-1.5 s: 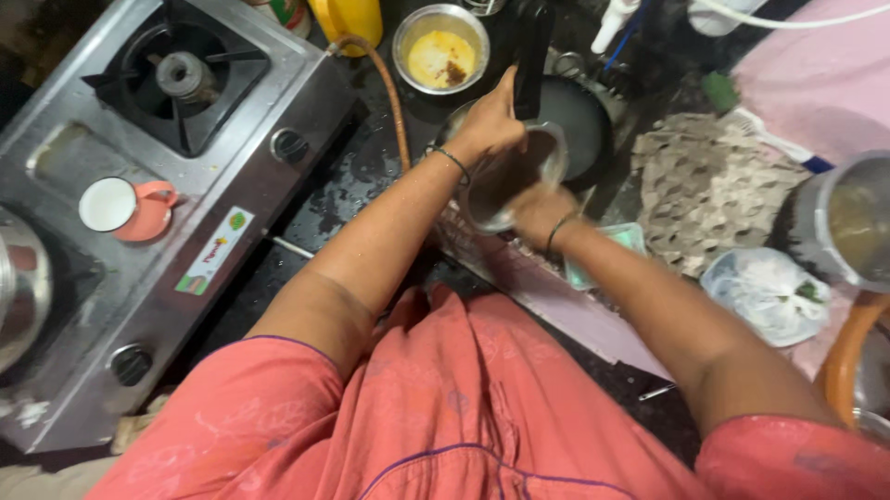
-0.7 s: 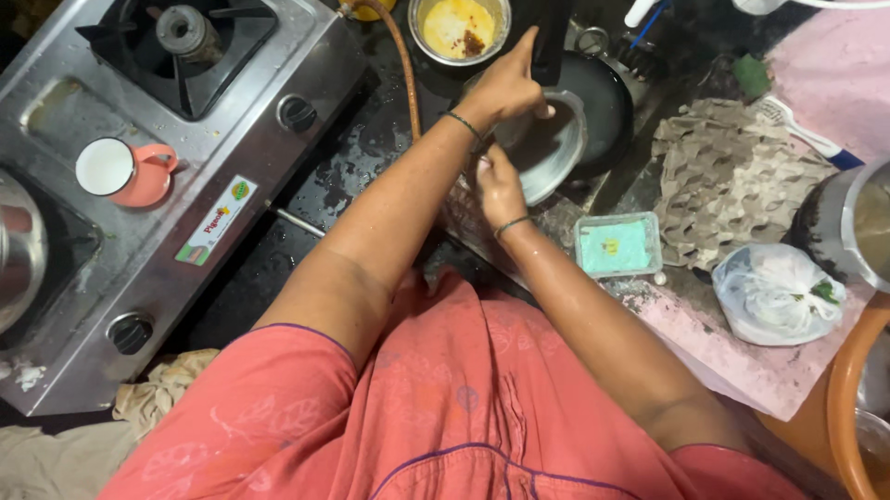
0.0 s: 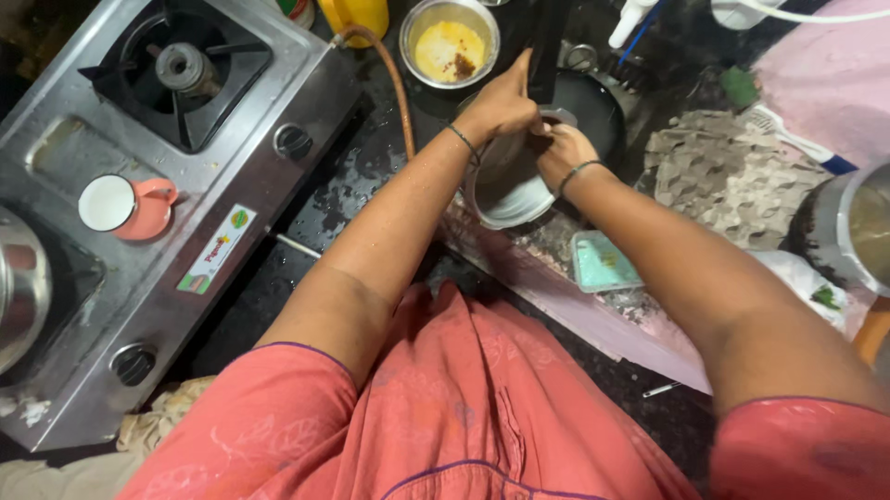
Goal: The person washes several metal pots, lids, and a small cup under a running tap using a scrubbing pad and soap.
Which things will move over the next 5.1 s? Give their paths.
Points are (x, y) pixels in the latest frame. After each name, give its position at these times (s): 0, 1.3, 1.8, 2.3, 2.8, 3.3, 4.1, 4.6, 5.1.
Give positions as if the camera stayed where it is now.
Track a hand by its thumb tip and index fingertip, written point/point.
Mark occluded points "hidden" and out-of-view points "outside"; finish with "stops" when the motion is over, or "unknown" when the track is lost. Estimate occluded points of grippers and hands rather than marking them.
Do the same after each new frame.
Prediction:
metal pressure cooker pot with black handle: (517, 169) (520, 162) (519, 172) (527, 171) (535, 172) (530, 173) (523, 175) (525, 159) (534, 162)
green scrubbing pad: hidden (507, 201) (517, 209) (497, 222) hidden hidden hidden hidden (511, 213)
left hand: (542, 129)/(529, 42) (544, 127)/(543, 56) (544, 132)/(545, 51) (543, 131)/(533, 59) (551, 139)/(538, 60) (543, 145)/(532, 64) (544, 138)/(532, 54) (499, 151)/(487, 107) (499, 133)/(524, 95)
right hand: (545, 191)/(531, 176) (508, 204)/(505, 192) (535, 212)/(519, 199) (506, 208)/(502, 195) (486, 218)/(482, 196) (482, 216)/(474, 207) (510, 195)/(515, 186) (492, 228)/(490, 222) (533, 208)/(525, 185)

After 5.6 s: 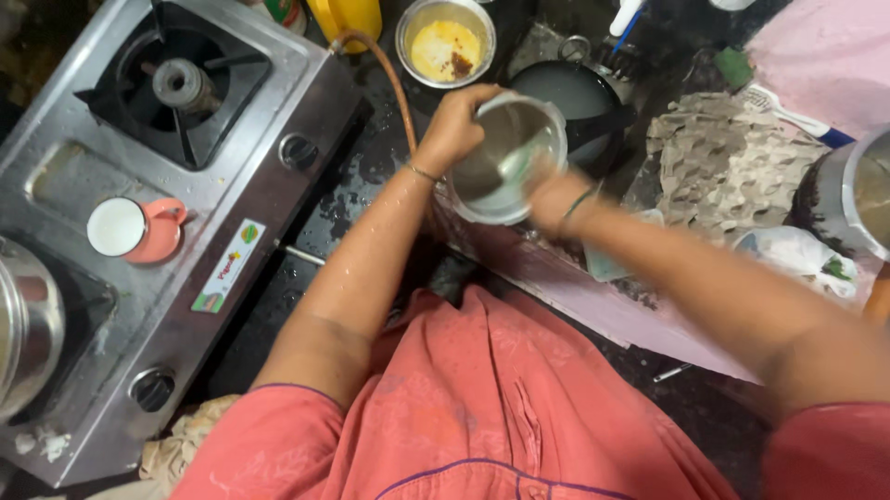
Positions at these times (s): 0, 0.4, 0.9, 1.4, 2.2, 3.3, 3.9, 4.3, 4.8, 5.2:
metal pressure cooker pot with black handle: (506, 157) (494, 171) (496, 164) (497, 154) (492, 154) (502, 173) (510, 165) (507, 158) (515, 169) (509, 174)
green scrubbing pad: (520, 167) (519, 165) (517, 164) (516, 162) hidden hidden (472, 220) (484, 209) hidden hidden
left hand: (480, 126)/(510, 91) (478, 131)/(516, 102) (486, 126)/(517, 98) (480, 126)/(511, 95) (453, 126)/(470, 86) (480, 136)/(507, 109) (481, 134)/(504, 105) (486, 124)/(506, 99) (488, 129)/(512, 107) (490, 131)/(512, 108)
right hand: (526, 190)/(516, 172) (509, 158)/(511, 146) (498, 177)/(503, 171) (496, 196)/(510, 164) (537, 190)/(532, 174) (475, 221)/(480, 213) (487, 226)/(473, 206) (491, 223)/(489, 216) (474, 213)/(476, 212) (495, 191)/(499, 180)

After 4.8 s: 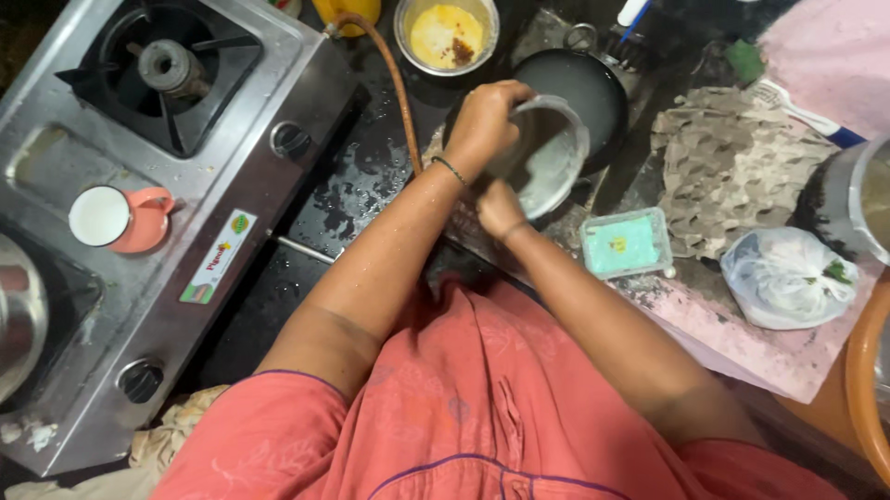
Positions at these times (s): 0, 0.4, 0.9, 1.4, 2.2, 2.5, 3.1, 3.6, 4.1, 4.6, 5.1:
metal pressure cooker pot with black handle: (533, 158) (528, 164) (532, 159) (531, 148) (520, 147) (531, 161) (530, 157) (522, 169) (522, 160) (511, 166) (518, 147)
green scrubbing pad: hidden hidden hidden (518, 199) (518, 191) (522, 206) (510, 213) (499, 219) (497, 212) (495, 204) (543, 147)
left hand: (504, 118)/(528, 94) (506, 119)/(529, 94) (511, 115)/(537, 92) (513, 103)/(535, 75) (510, 102)/(533, 80) (516, 107)/(539, 90) (514, 108)/(536, 86) (509, 119)/(535, 99) (514, 116)/(542, 98) (503, 118)/(500, 68) (523, 99)/(541, 75)
right hand: (488, 204)/(490, 203) (508, 181)/(511, 170) (514, 201)/(518, 194) (532, 198)/(527, 185) (532, 181)/(514, 175) (526, 193)/(518, 179) (506, 227)/(500, 223) (515, 227)/(510, 218) (515, 176)/(518, 156) (488, 224)/(482, 206) (568, 196)/(542, 173)

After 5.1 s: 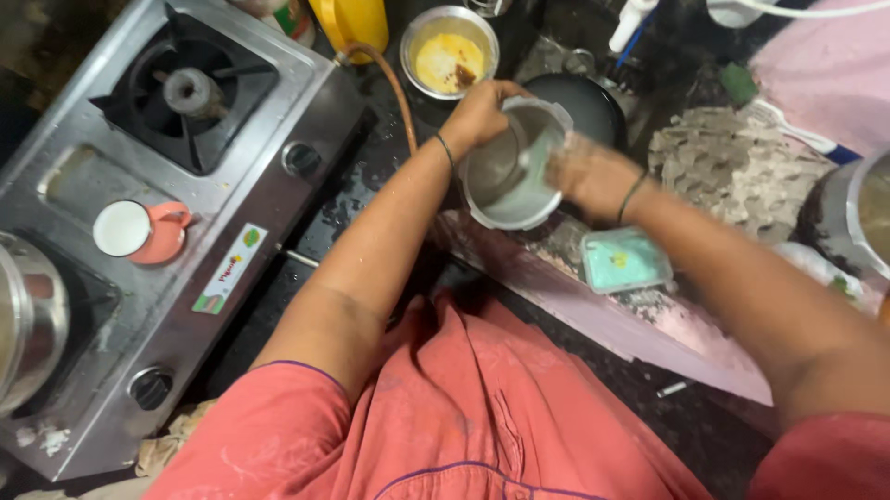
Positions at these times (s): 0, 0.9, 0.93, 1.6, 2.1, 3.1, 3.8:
metal pressure cooker pot with black handle: (515, 164) (520, 181) (516, 182) (526, 175) (519, 188) (519, 176) (527, 183)
left hand: (518, 120)/(534, 98) (535, 140)/(542, 127) (537, 141)/(542, 129) (534, 124)/(529, 123) (537, 120)/(531, 123) (531, 122)/(527, 122) (532, 129)/(537, 118)
right hand: (564, 210)/(538, 188) (466, 172)/(463, 169) (471, 167)/(469, 164) (477, 190)/(473, 186) (476, 175)/(476, 163) (485, 163)/(489, 153) (476, 171)/(471, 160)

